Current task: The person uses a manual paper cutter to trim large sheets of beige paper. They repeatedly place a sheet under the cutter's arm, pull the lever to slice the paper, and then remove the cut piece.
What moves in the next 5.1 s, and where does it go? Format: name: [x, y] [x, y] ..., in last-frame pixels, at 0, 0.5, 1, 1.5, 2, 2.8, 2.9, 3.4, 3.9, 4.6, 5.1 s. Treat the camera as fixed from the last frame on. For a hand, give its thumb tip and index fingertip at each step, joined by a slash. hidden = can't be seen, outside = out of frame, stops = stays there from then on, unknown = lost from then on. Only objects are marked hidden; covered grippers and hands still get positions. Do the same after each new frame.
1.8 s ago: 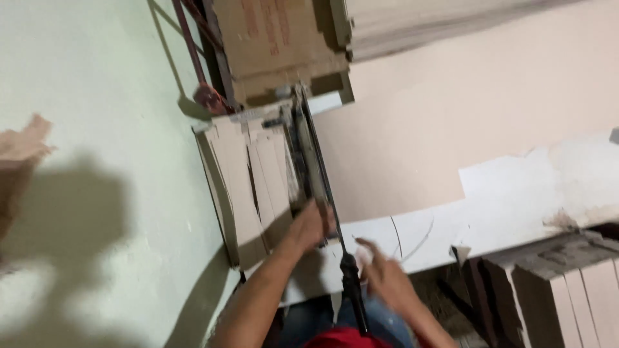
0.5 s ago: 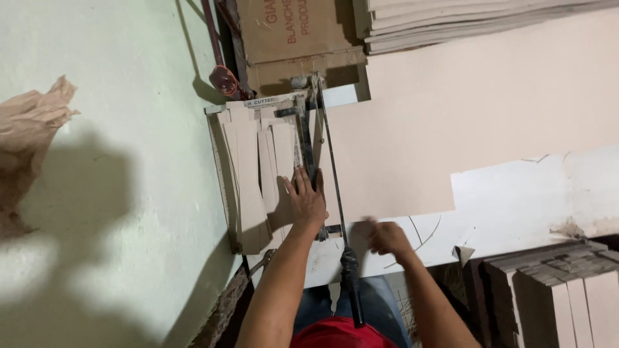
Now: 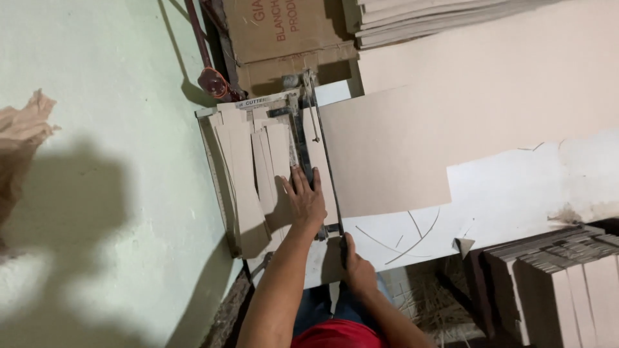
black paper cutter lever arm: [336, 203] [343, 232] [343, 232] [341, 220] [341, 231] [342, 229] [342, 229] [337, 205] [343, 231] stops
beige paper sheet: [385, 153] [385, 153] [375, 160] [375, 161] [375, 161] [364, 162] [370, 162] [370, 162] [370, 162] [354, 163] [362, 156]
beige paper strip: [318, 162] [312, 177] [273, 178] [273, 178] [273, 178] hidden hidden hidden hidden hidden hidden
beige paper strip: hidden hidden hidden hidden [321, 167] [280, 170] [280, 170] [280, 170] [280, 170] hidden hidden
beige paper strip: hidden hidden hidden hidden hidden hidden hidden [321, 168] [316, 167] [282, 168] [282, 168]
left hand: [317, 213]/[316, 171] [320, 234]/[317, 243] [326, 211]/[317, 179] [319, 213]/[318, 169] [324, 218]/[334, 204] [328, 215]/[317, 175] [323, 215]/[313, 174] [314, 213]/[318, 169] [324, 231]/[330, 227] [317, 207]/[318, 185] [326, 211]/[315, 166]
right hand: [344, 270]/[348, 238] [396, 213]/[406, 215] [378, 214]/[373, 221] [338, 281]/[353, 245] [354, 269]/[359, 247] [378, 216]/[371, 224] [371, 219]/[366, 235] [343, 270]/[350, 237] [372, 240]/[363, 246] [374, 213]/[370, 222] [328, 289]/[354, 242]

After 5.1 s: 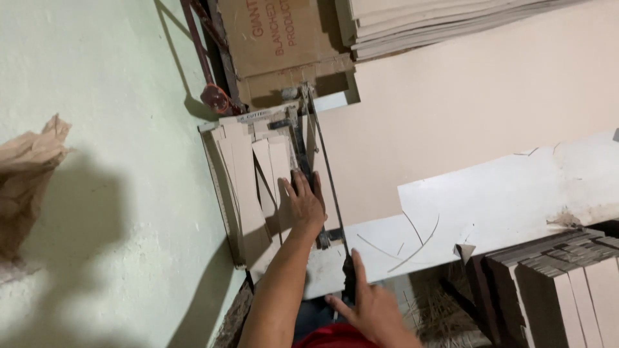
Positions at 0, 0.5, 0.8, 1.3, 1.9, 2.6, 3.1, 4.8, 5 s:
black paper cutter lever arm: [342, 234] [338, 214] [344, 235] [344, 235] [344, 235] [345, 232] [346, 239] stops
beige paper sheet: [353, 164] [353, 164] [353, 164] [363, 170] [346, 167] [351, 165] [349, 166] [347, 177] [348, 173]
beige paper strip: hidden [321, 169] [321, 169] [280, 182] [278, 178] [278, 178] hidden hidden hidden
beige paper strip: hidden hidden hidden hidden hidden [321, 167] [283, 182] [280, 189] [280, 189]
beige paper strip: hidden hidden hidden hidden hidden hidden hidden [321, 182] [317, 200]
left hand: [326, 218]/[314, 174] [323, 215]/[317, 173] [326, 220]/[334, 186] [302, 246]/[305, 244] [326, 221]/[316, 171] [334, 213]/[329, 174] [308, 242]/[309, 242] [318, 208]/[326, 211] [302, 238]/[303, 237]
right hand: [330, 295]/[355, 248] [348, 278]/[353, 246] [346, 292]/[364, 248] [388, 216]/[385, 226] [369, 245]/[357, 231] [343, 282]/[356, 250] [372, 204]/[379, 193] [365, 247]/[357, 246] [336, 232]/[331, 221]

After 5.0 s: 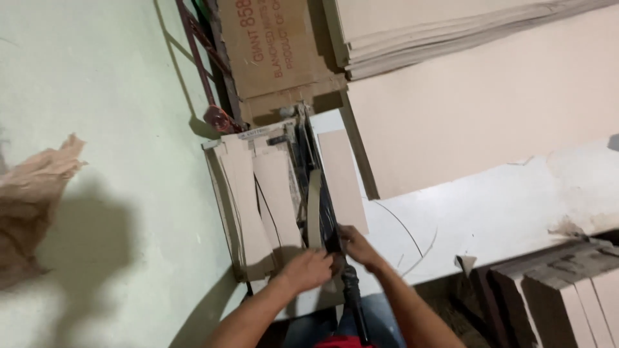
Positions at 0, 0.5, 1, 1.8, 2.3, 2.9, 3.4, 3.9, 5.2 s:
black paper cutter lever arm: [340, 245] [340, 245] [340, 245] [340, 245] [335, 226] [339, 245] [339, 245] [339, 245] [336, 223]
beige paper sheet: [343, 184] [341, 175] [344, 186] [326, 189] [335, 183] [334, 179] [335, 179] [320, 189] [319, 184]
beige paper strip: [314, 210] [267, 200] stops
beige paper strip: hidden hidden hidden hidden [316, 184] [318, 188] [318, 192] [284, 207] [282, 197]
left hand: [299, 247]/[300, 246] [297, 249]/[301, 245] [300, 247]/[308, 237] [319, 226]/[308, 204] [320, 231]/[313, 188] [322, 240]/[334, 232] [334, 248]/[331, 251] [293, 268]/[306, 261] [324, 233]/[314, 187]
right hand: [333, 241]/[328, 230] [340, 220]/[368, 208] [361, 212]/[363, 202] [347, 251]/[356, 229] [341, 288]/[349, 254] [347, 226]/[358, 217] [348, 224]/[353, 213] [340, 232]/[336, 215] [344, 293]/[353, 258]

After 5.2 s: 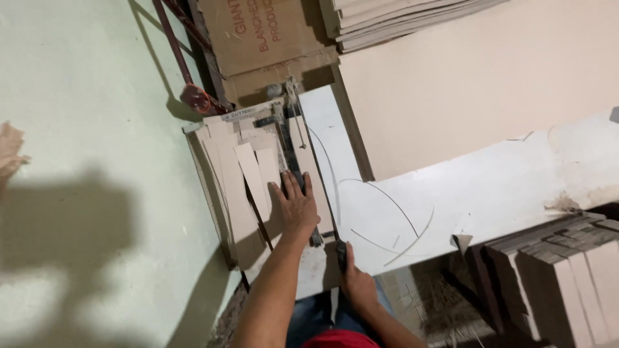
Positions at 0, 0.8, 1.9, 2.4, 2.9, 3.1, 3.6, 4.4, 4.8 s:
black paper cutter lever arm: [331, 211] [329, 230] stops
beige paper sheet: [310, 172] [287, 201] hidden hidden hidden hidden hidden hidden hidden
large beige paper sheet: [484, 79] [484, 79] [484, 79] [484, 79] [484, 79] [484, 79] [484, 79] [523, 85] [494, 128]
left hand: [319, 222]/[306, 176] [316, 254]/[325, 251] [301, 230]/[279, 207] [297, 233]/[280, 201] [275, 208]/[256, 191] [262, 209]/[248, 191] [310, 165]/[296, 146] [406, 203]/[405, 197] [293, 254]/[292, 246]
right hand: [341, 282]/[349, 247] [363, 326]/[360, 281] [429, 276]/[432, 258] [362, 229]/[348, 212] [412, 216]/[411, 206] [437, 173]/[443, 170] [448, 151]/[445, 159] [457, 176]/[459, 189] [412, 222]/[418, 226]

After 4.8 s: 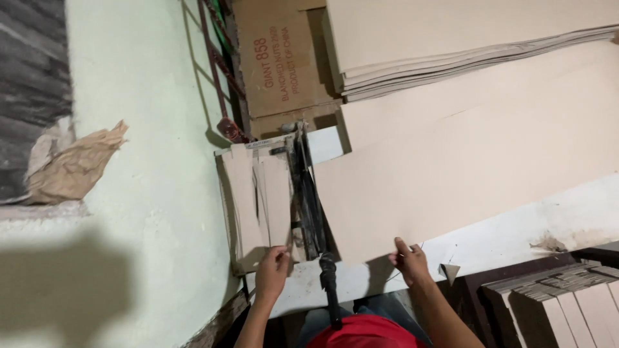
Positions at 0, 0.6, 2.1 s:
large beige paper sheet: [474, 166] [445, 165] [423, 147]
left hand: [289, 252]/[289, 247] [313, 217]/[303, 191] [314, 222]/[316, 215]
right hand: [396, 239]/[403, 245] [363, 229]/[362, 236] [330, 248]/[333, 243]

